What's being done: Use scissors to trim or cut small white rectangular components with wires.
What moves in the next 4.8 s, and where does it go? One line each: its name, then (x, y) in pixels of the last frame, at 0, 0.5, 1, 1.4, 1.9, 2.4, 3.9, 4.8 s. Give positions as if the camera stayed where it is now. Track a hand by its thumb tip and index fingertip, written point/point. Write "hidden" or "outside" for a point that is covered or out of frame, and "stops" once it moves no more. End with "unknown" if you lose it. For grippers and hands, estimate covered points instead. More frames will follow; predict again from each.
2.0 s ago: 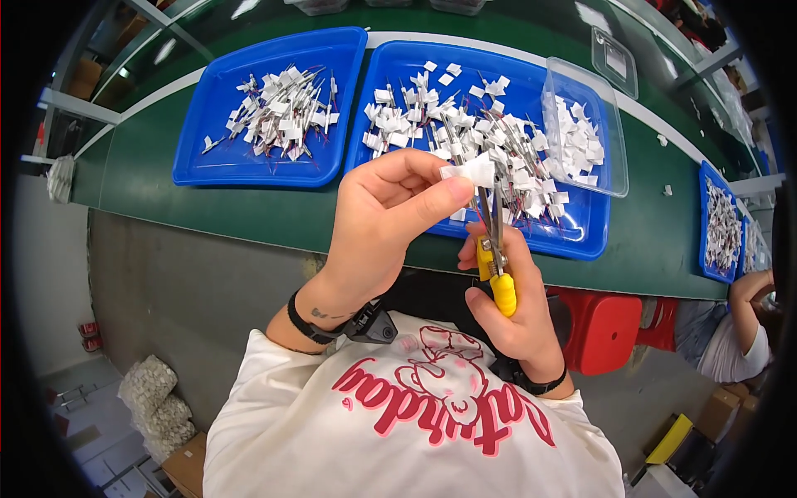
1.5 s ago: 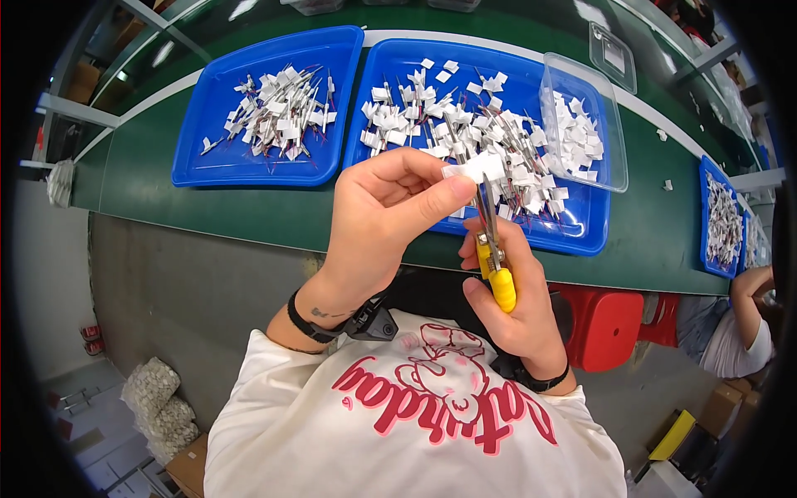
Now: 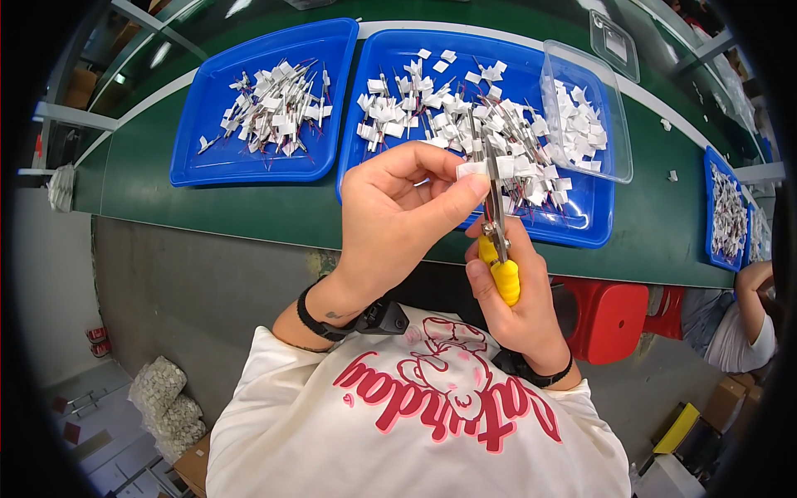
yellow-handled scissors: (497, 237) (494, 229) (505, 221) (517, 222) (505, 235) (497, 239) (502, 238) (501, 228)
white tabbed component with wires: (482, 168) (452, 165) hidden hidden hidden hidden hidden hidden
white tabbed component with wires: hidden hidden (431, 144) (439, 142) (444, 159) (467, 174) (475, 175) (366, 131)
left hand: (477, 186)/(472, 170) (448, 176)/(443, 163) (339, 125)/(324, 114) (433, 153)/(416, 148) (442, 182)/(430, 166) (461, 193)/(454, 181) (473, 189)/(465, 181) (368, 143)/(356, 145)
right hand: (470, 266)/(478, 228) (463, 273)/(469, 216) (480, 267)/(477, 209) (484, 268)/(485, 211) (473, 279)/(490, 217) (469, 275)/(481, 219) (473, 263)/(486, 224) (474, 283)/(470, 225)

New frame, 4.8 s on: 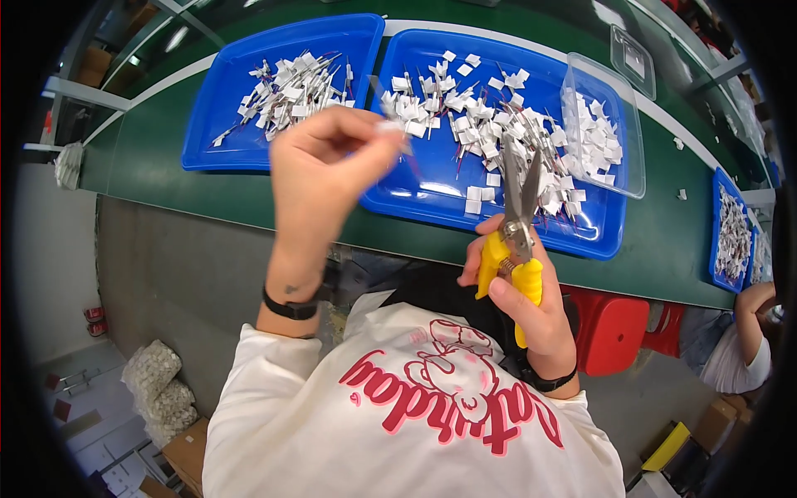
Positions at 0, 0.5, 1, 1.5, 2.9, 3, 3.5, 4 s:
yellow-handled scissors: (516, 234) (509, 225) (559, 198) (577, 205) (514, 253) stops
white tabbed component with wires: hidden (390, 128) (481, 191) (498, 228) (510, 193) stops
left hand: (389, 140)/(378, 141) (381, 107)/(366, 98) (460, 183)/(457, 177) (493, 234)/(489, 211) (496, 211)/(489, 196) (496, 211)/(490, 195) (500, 209)/(482, 199) (500, 213)/(477, 204)
right hand: (486, 287)/(485, 228) (501, 279)/(473, 225) (494, 244)/(525, 186) (517, 228)/(542, 188) (486, 282)/(491, 231) (486, 282)/(491, 231) (487, 276)/(497, 229) (489, 272)/(499, 235)

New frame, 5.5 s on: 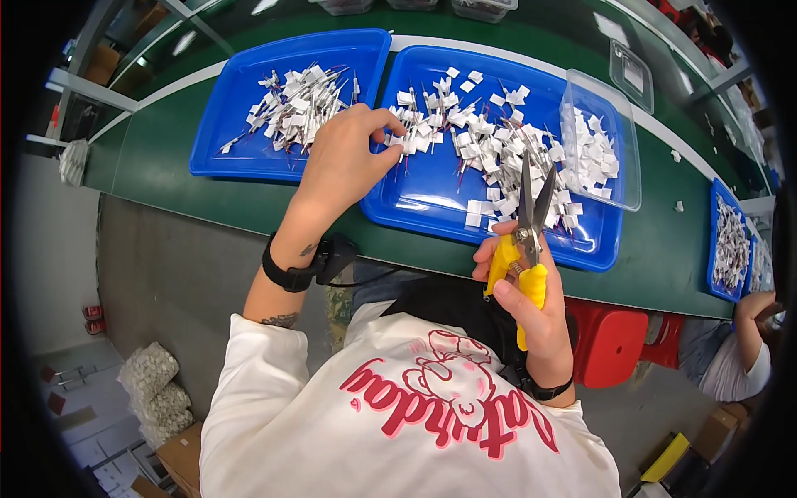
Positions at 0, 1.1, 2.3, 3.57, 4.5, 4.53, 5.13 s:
yellow-handled scissors: (526, 240) hidden (548, 224) (574, 229) (511, 253) stops
white tabbed component with wires: (400, 144) (401, 145) (457, 196) (512, 241) (507, 190) (506, 190) (500, 189)
left hand: (396, 149)/(397, 132) (395, 147)/(388, 138) (434, 199)/(436, 189) (491, 255)/(488, 243) (483, 193)/(482, 191) stops

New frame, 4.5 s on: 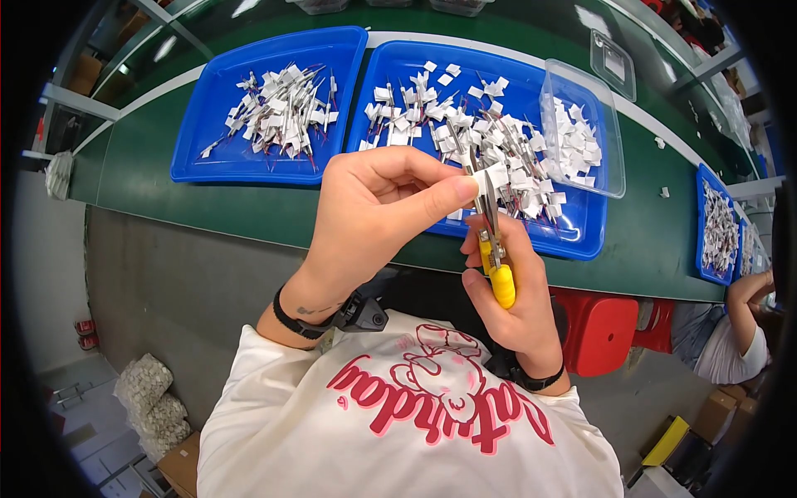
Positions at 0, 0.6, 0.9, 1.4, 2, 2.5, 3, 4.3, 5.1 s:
yellow-handled scissors: (494, 245) (494, 241) (500, 233) (506, 233) (536, 206) (562, 218) (547, 221) (543, 217) (543, 215)
white tabbed component with wires: (483, 179) (479, 180) (442, 165) hidden hidden hidden hidden hidden hidden
white tabbed component with wires: (368, 148) (368, 148) (368, 148) (368, 148) (455, 214) (482, 252) (478, 258) (480, 263) (473, 259)
left hand: (463, 187)/(462, 183) (463, 186)/(462, 182) (428, 164)/(431, 163) (344, 146)/(338, 126) (438, 222)/(443, 218) (461, 252)/(463, 232) (458, 250)/(463, 233) (461, 259)/(464, 248) (463, 267)/(462, 250)
right hand: (469, 275)/(479, 223) (472, 266)/(480, 227) (468, 275)/(477, 227) (469, 286)/(478, 219) (475, 241)/(501, 192) (493, 246)/(528, 195) (487, 251)/(512, 196) (484, 255)/(508, 200) (487, 262)/(509, 199)

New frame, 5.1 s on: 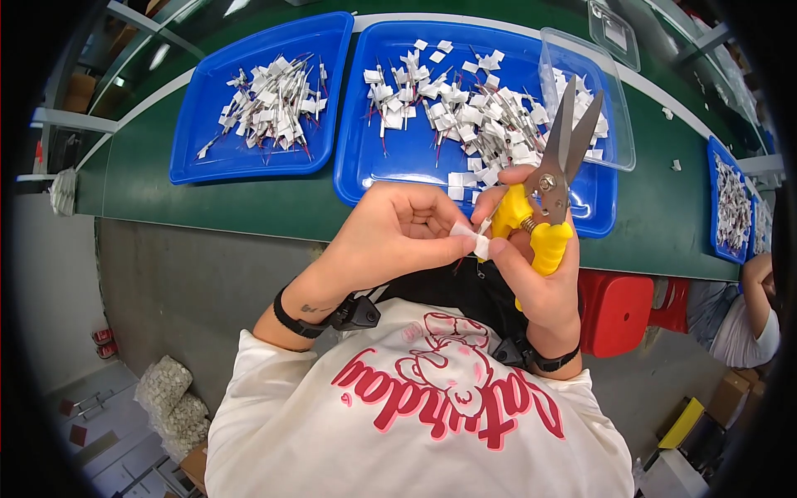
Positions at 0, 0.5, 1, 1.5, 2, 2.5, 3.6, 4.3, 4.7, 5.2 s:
yellow-handled scissors: (547, 190) (561, 187) (500, 230) (500, 229) (499, 229) (497, 230) (505, 206) (544, 194) (551, 186) (521, 213)
white tabbed component with wires: (473, 240) (467, 208) (473, 159) (485, 168) (484, 168) (479, 169) hidden hidden hidden hidden
white tabbed component with wires: hidden hidden hidden hidden hidden hidden hidden (443, 156) (494, 218) (470, 177)
left hand: (465, 250)/(464, 231) (457, 218)/(457, 197) (457, 182)/(453, 162) (471, 191)/(464, 175) (471, 188)/(462, 177) (470, 187)/(460, 177) (354, 105)/(342, 87) (425, 172)/(426, 160) (467, 236)/(474, 222) (455, 201)/(451, 186)
right hand: (489, 243)/(508, 174) (501, 247)/(524, 171) (478, 276)/(476, 205) (475, 263)/(477, 206) (469, 265)/(475, 209) (472, 261)/(476, 215) (482, 277)/(469, 195) (489, 244)/(509, 178) (491, 229)/(510, 171) (490, 254)/(494, 189)

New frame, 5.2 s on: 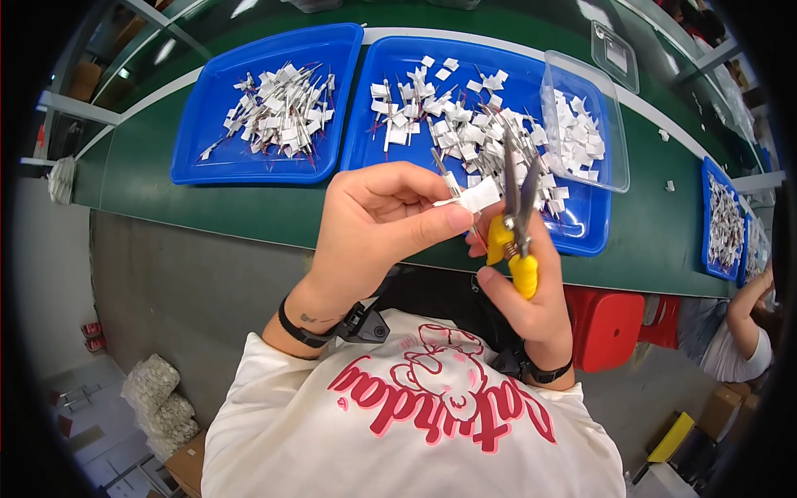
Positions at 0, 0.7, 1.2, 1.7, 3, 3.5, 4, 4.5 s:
yellow-handled scissors: (517, 232) (496, 247) (495, 245) (496, 242) (518, 227) (514, 225) (514, 229) (567, 201)
white tabbed component with wires: (381, 91) (381, 91) (381, 91) (381, 91) (381, 91) (385, 83) (388, 81) (491, 233)
left hand: (456, 219)/(452, 205) (462, 207)/(447, 192) (464, 212)/(454, 195) (466, 203)/(458, 185) (369, 109)/(371, 95) (387, 94)/(368, 82) (381, 80)/(374, 76) (458, 223)/(464, 213)
right hand: (486, 270)/(492, 208) (479, 286)/(474, 224) (476, 276)/(477, 225) (471, 266)/(480, 227) (484, 275)/(491, 213) (482, 275)/(486, 212) (481, 274)/(486, 215) (499, 244)/(534, 184)

